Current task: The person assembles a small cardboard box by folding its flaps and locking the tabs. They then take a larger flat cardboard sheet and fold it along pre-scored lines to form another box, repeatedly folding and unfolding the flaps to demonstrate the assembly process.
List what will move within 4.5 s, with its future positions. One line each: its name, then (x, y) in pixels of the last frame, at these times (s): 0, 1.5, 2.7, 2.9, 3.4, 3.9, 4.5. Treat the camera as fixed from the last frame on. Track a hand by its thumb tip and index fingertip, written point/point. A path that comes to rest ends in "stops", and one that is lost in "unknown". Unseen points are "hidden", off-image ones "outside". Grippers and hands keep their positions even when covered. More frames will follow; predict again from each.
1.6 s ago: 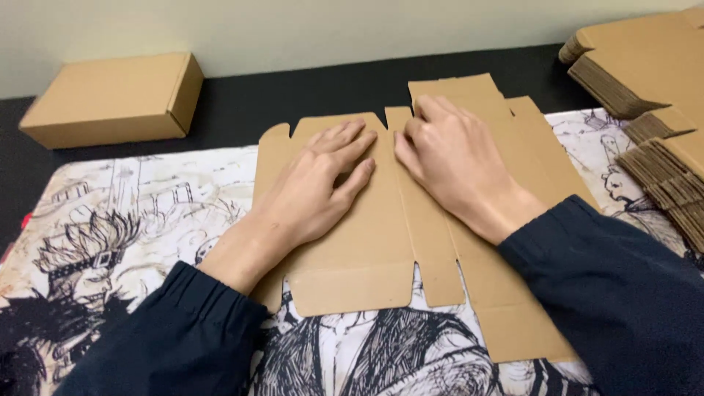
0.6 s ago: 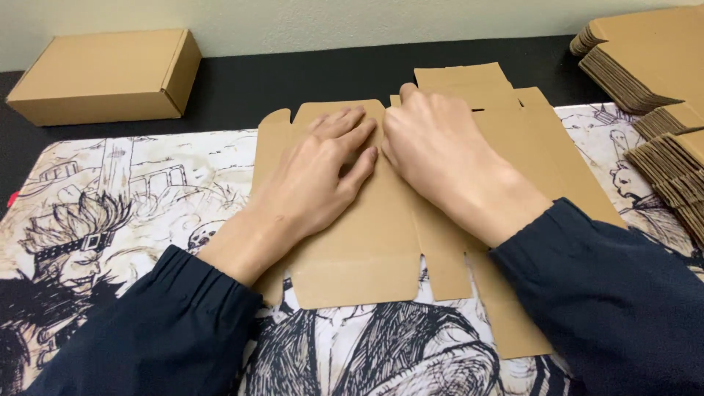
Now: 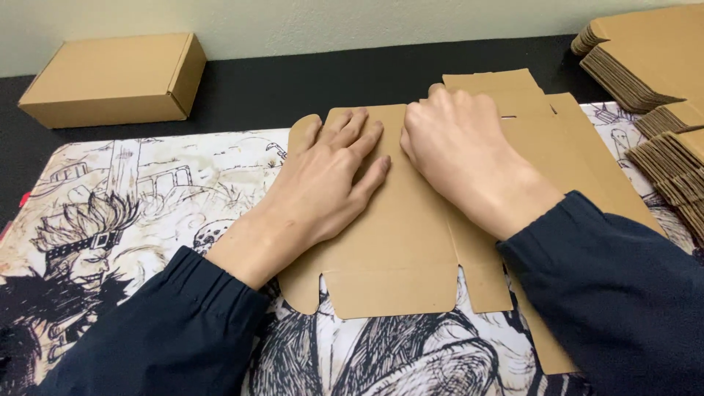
left hand: (386, 160)/(379, 124) (341, 71)/(344, 76) (357, 108)/(350, 99) (357, 117)/(349, 100) (360, 105)/(372, 102) (354, 93)/(379, 117) (352, 91)/(380, 119)
right hand: (414, 126)/(428, 137) (315, 172)/(339, 165) (288, 265)/(311, 160) (271, 278)/(316, 158) (278, 272)/(304, 182) (294, 267)/(291, 182) (336, 267)/(306, 201)

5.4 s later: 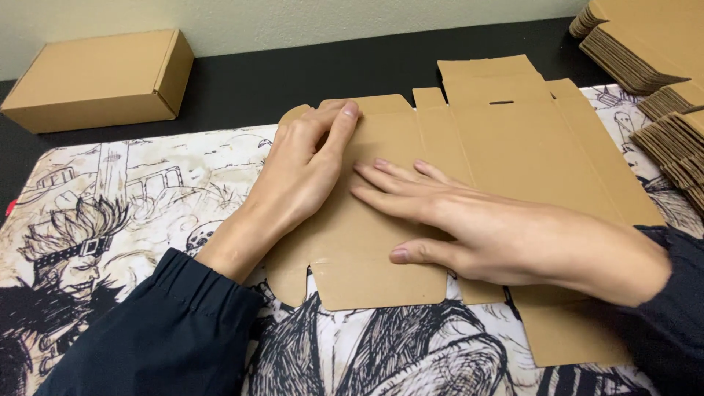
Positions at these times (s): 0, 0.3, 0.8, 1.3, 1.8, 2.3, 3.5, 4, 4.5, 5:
flat die-cut cardboard box blank: (462, 194) (463, 195) (461, 193) (456, 193) (453, 192) (450, 191) (418, 188) (406, 190) (406, 194) (406, 196)
left hand: (351, 105)/(357, 145) (356, 114)/(365, 139) (362, 117)/(356, 155) (363, 123)/(369, 134) (363, 124)/(364, 147) (364, 125)/(367, 135) (333, 136)/(341, 115) (327, 129)/(329, 125) (399, 156)/(405, 154) (417, 157)/(403, 123)
right hand: (391, 256)/(347, 185) (415, 255)/(370, 182) (416, 254)/(369, 179) (411, 257)/(366, 179) (404, 255)/(360, 183) (375, 259)/(352, 173) (399, 353)/(328, 259) (424, 372)/(322, 282) (384, 272)/(357, 232) (404, 273)/(379, 186)

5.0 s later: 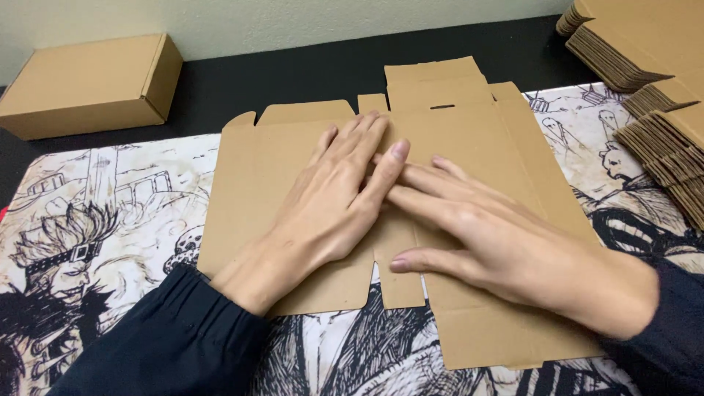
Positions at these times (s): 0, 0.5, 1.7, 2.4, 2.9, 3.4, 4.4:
flat die-cut cardboard box blank: (394, 194) (371, 183) (372, 179) (369, 179) (370, 179) (375, 177) (386, 174)
left hand: (403, 156)/(391, 123) (392, 167)/(358, 109) (431, 248)/(390, 123) (420, 237)/(390, 124) (430, 240)/(394, 126) (436, 239)/(403, 127) (448, 224)/(482, 165)
right hand: (392, 269)/(367, 184) (495, 241)/(459, 141) (494, 261)/(448, 163) (407, 295)/(384, 201) (493, 238)/(466, 131) (522, 226)/(481, 132) (435, 84)/(441, 85)

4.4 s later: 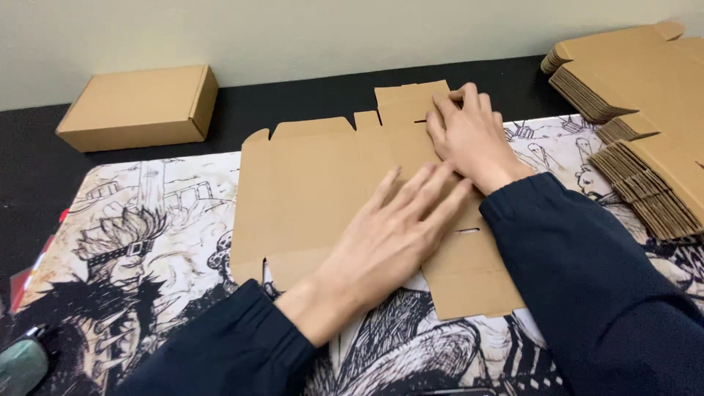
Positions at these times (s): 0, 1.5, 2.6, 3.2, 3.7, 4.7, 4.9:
flat die-cut cardboard box blank: (387, 191) (390, 196) (397, 196) (397, 199) stops
left hand: (440, 235)/(467, 186) (449, 241)/(448, 199) (462, 279)/(443, 192) (467, 282)/(451, 190) (475, 283)/(461, 190) stops
right hand: (431, 115)/(436, 116) (427, 121)/(426, 114) (435, 117)/(436, 117) (414, 121)/(423, 126) (413, 122)/(420, 128) (406, 125)/(403, 120) (406, 125)/(404, 121)

